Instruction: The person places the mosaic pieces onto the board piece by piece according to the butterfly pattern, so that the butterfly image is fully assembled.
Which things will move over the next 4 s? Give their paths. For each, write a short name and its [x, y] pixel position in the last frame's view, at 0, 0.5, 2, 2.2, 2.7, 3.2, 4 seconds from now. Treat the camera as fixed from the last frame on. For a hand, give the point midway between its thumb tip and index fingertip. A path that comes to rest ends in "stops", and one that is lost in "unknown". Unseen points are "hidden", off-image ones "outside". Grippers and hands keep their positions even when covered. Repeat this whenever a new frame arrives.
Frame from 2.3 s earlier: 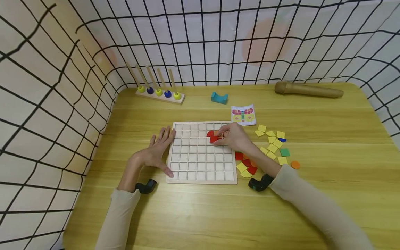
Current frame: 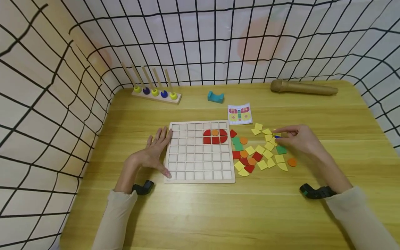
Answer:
blue semicircle tile: [277, 138] [279, 137] [283, 142] [282, 143] [285, 143] [280, 139] [205, 135]
right hand: [277, 137] [281, 138] [284, 142] [284, 144] [287, 143] [281, 140] [207, 135]

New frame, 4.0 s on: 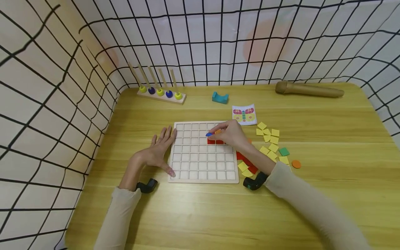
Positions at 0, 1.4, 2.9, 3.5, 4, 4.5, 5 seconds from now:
red quarter-circle tile: [237, 134] [237, 134] [237, 134] [237, 134] [237, 133] [245, 136] [247, 137]
right hand: [211, 135] [205, 136] [269, 134] [257, 138] [239, 133] [249, 137] [249, 136]

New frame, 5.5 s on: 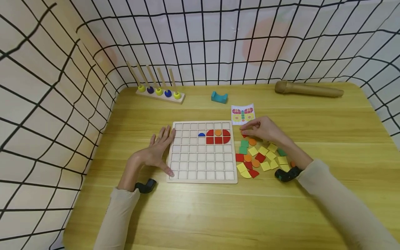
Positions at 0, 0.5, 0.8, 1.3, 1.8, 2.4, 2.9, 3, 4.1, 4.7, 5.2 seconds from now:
red quarter-circle tile: [244, 133] [243, 133] [244, 132] [234, 129] [200, 132] [193, 133] stops
right hand: [244, 132] [244, 133] [244, 134] [234, 132] [201, 133] [193, 134] [195, 133] [195, 134] [245, 156] stops

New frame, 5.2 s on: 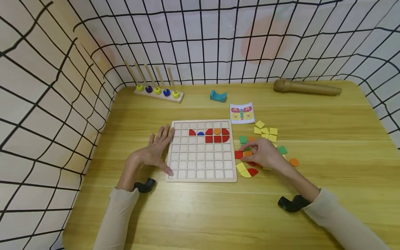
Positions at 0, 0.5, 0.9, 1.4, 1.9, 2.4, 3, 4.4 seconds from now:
red square tile: [239, 154] [242, 149] [214, 141] [193, 138] stops
right hand: [243, 156] [246, 150] [218, 141] [196, 139] [197, 140] [195, 140] [208, 134] [262, 158]

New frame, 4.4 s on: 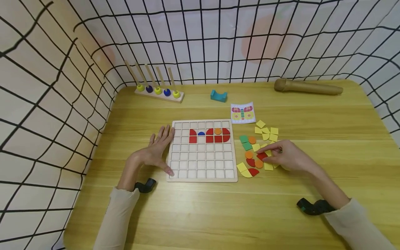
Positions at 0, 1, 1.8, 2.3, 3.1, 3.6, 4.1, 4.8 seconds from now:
red square tile: [262, 156] [259, 155] [231, 142] [193, 138] [185, 139] stops
right hand: [263, 158] [264, 156] [236, 144] [198, 139] [189, 140] [191, 139] [237, 133] [257, 171]

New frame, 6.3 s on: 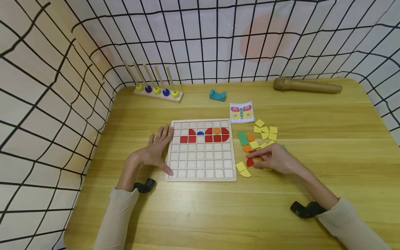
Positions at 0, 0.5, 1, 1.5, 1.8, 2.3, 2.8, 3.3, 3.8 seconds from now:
red quarter-circle tile: [250, 162] [250, 162] [246, 161] [246, 160] [242, 149] [191, 141] [176, 139] stops
right hand: [252, 162] [254, 163] [249, 163] [250, 161] [244, 151] [193, 142] [179, 141] stops

